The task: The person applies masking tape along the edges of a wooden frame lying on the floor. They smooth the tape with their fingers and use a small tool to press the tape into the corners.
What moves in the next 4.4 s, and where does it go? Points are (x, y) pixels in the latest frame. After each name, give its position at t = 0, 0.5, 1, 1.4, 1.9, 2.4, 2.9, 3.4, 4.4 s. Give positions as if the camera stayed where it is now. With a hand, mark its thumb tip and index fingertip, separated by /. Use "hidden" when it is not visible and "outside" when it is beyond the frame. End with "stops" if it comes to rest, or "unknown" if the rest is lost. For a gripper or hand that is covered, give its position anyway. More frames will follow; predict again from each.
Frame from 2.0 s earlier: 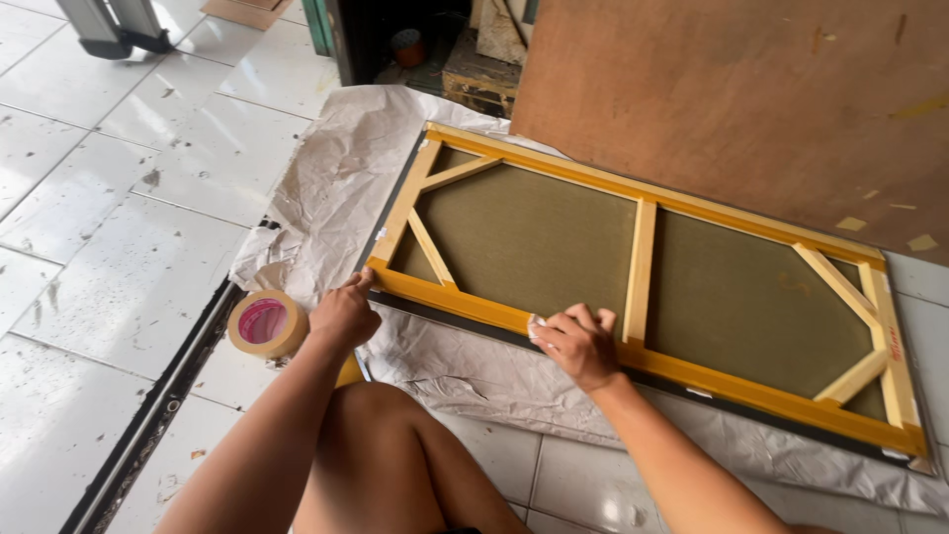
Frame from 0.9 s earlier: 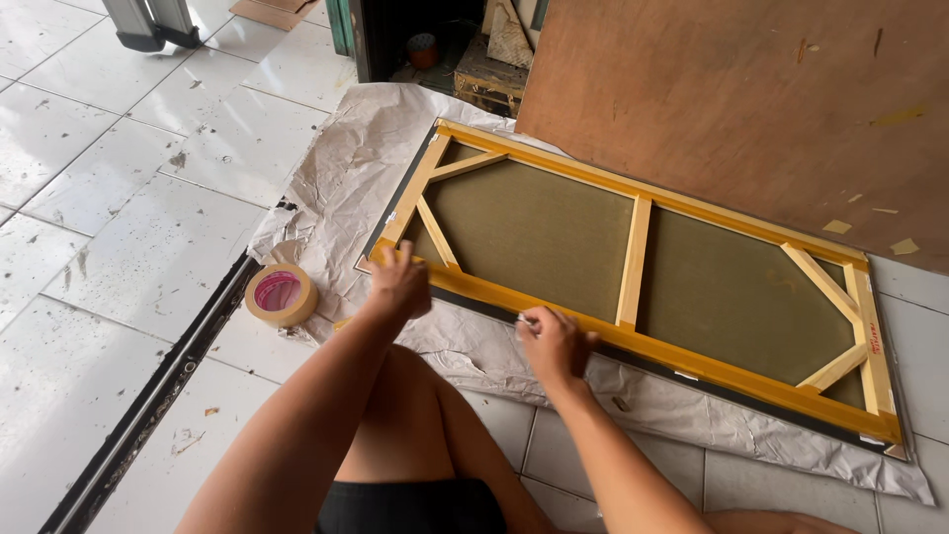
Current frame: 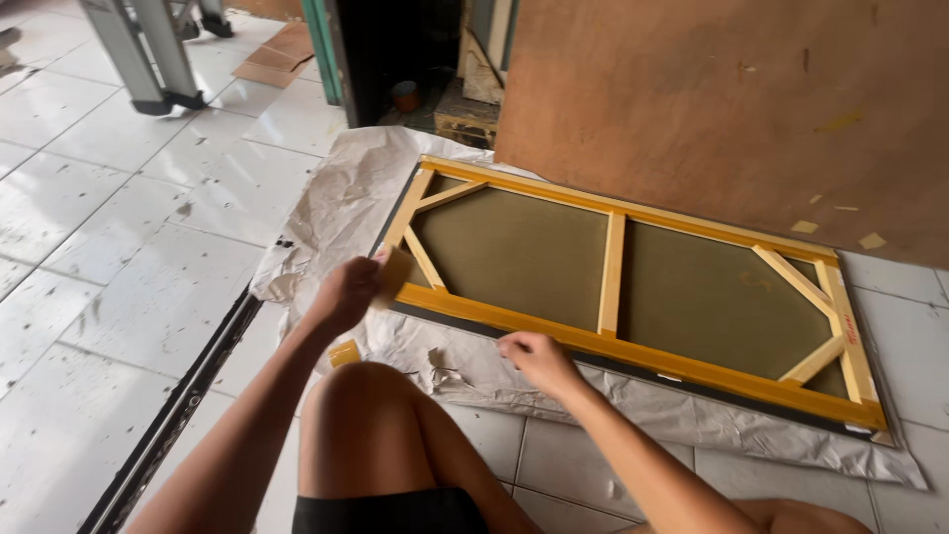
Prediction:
beige masking tape roll with pink core: (389, 276) (616, 376) (601, 394) (600, 404) (606, 393) (624, 373) (644, 330) (630, 355) (616, 360)
left hand: (378, 282)/(379, 267) (608, 404)/(613, 384) (578, 432)/(583, 413) (581, 437)/(587, 422) (599, 428)/(596, 378) (640, 409)/(623, 379) (690, 361)/(646, 336) (661, 376)/(640, 333) (655, 372)/(624, 342)
right hand: (504, 344)/(498, 341) (634, 419)/(646, 367) (609, 434)/(631, 383) (609, 433)/(632, 405) (631, 415)/(644, 412) (724, 403)/(733, 387) (947, 437)/outside (904, 437)/(907, 437) (896, 437)/(899, 437)

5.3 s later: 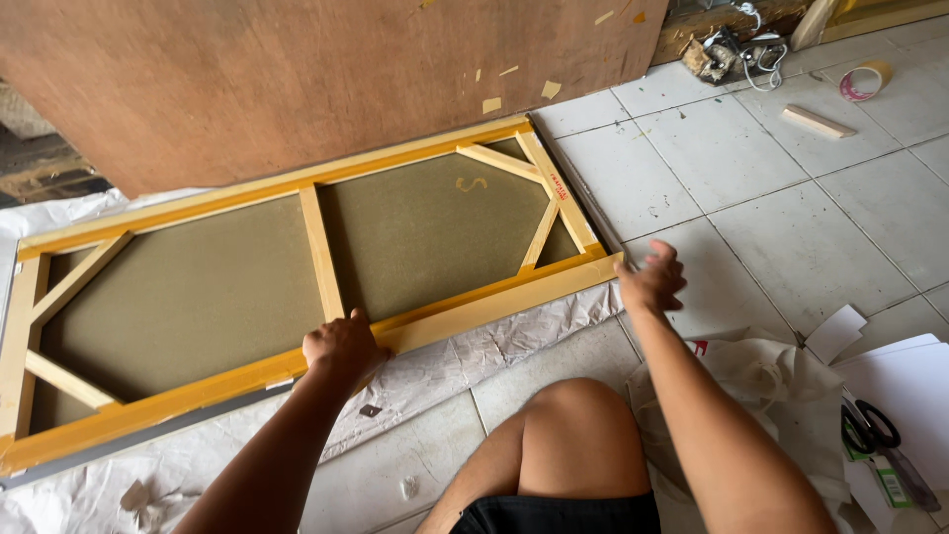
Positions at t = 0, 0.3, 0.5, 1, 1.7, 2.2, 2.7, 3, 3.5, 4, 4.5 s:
left hand: (394, 354)/(357, 333) (393, 355)/(358, 332) (376, 346)/(358, 332) (372, 338)/(364, 327) (386, 353)/(366, 335) (372, 342)/(369, 339) (379, 351)/(368, 342) (394, 359)/(356, 326) (396, 366)/(361, 330) (392, 349)/(357, 326) (397, 359)/(353, 325)
right hand: (618, 263)/(652, 245) (458, 317)/(453, 313) (458, 378)/(444, 365) (451, 393)/(436, 376) (441, 392)/(426, 380) (439, 392)/(422, 380) (437, 390)/(427, 380) (452, 384)/(450, 375) (427, 408)/(409, 402) stops

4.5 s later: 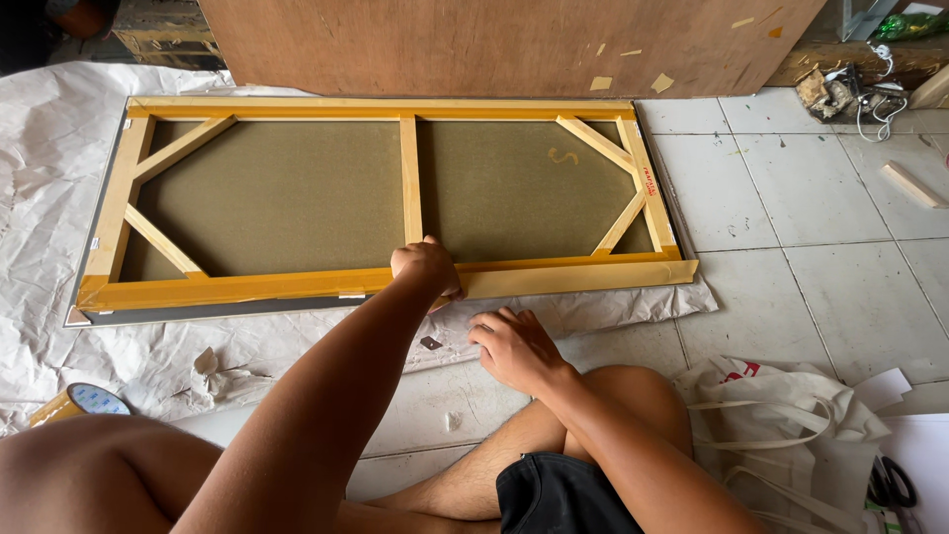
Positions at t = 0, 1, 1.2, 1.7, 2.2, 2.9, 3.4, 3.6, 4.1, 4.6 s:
beige masking tape roll with pink core: (427, 291) (428, 290) (428, 290) (429, 291) (429, 290) (428, 289) (420, 296) (405, 299) (169, 299) (145, 310)
left hand: (465, 302)/(428, 259) (456, 295)/(428, 261) (458, 295)/(428, 260) (455, 295)/(427, 261) (453, 292)/(427, 261) (457, 296)/(427, 261) (457, 310)/(427, 259) (435, 325)/(422, 263) (222, 296)/(197, 255) (231, 317)/(193, 282)
right hand: (485, 348)/(477, 344) (492, 347)/(486, 342) (492, 347)/(486, 342) (503, 327)/(493, 302) (499, 329)/(480, 289) (488, 316)/(496, 276) (493, 314)/(475, 278) (498, 318)/(479, 279) (496, 313)/(477, 274) (300, 360)/(288, 322)

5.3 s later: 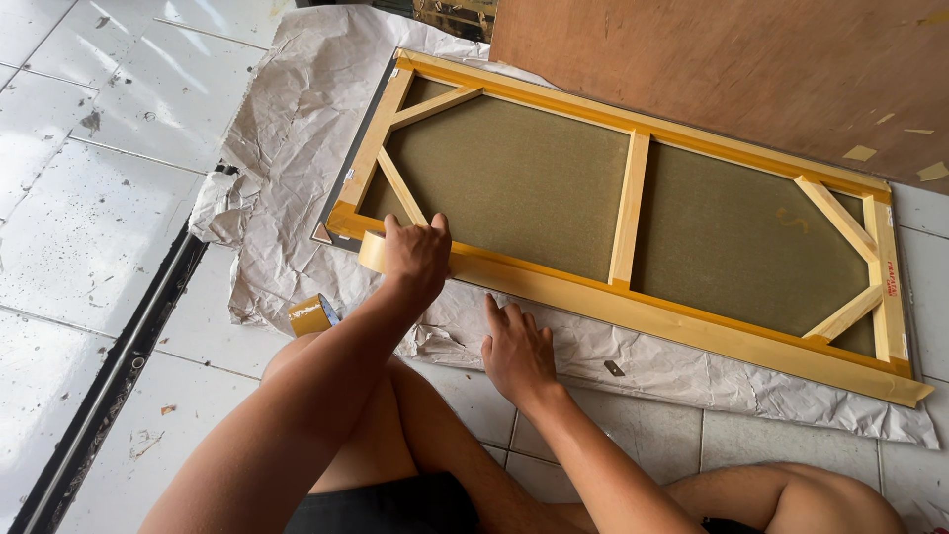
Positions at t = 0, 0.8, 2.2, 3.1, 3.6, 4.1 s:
beige masking tape roll with pink core: (391, 255) (389, 255) (393, 260) (393, 262) (397, 276) (389, 265)
left hand: (445, 275)/(435, 242) (455, 270)/(425, 236) (429, 257)/(433, 243) (428, 255)/(429, 243) (457, 274)/(424, 250) (439, 259)/(426, 240)

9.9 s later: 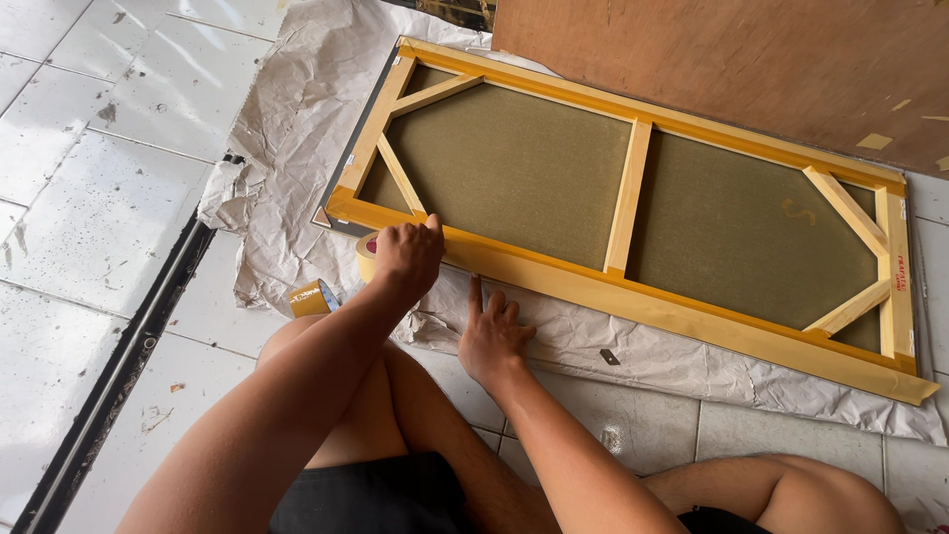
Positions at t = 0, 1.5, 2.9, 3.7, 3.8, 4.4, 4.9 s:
beige masking tape roll with pink core: (384, 257) (391, 254) (393, 254) (394, 251) (392, 251) (396, 256) (246, 197)
left hand: (428, 251)/(427, 240) (435, 237)/(432, 238) (438, 246)/(435, 244) (438, 253)/(432, 241) (433, 249)/(435, 251) (436, 282)/(426, 224) (311, 229)/(289, 195)
right hand: (475, 335)/(476, 278) (519, 272)/(521, 245) (476, 254)/(485, 238) (510, 268)/(514, 244) (496, 264)/(499, 241) (466, 254)/(467, 232) (464, 259)/(466, 234)

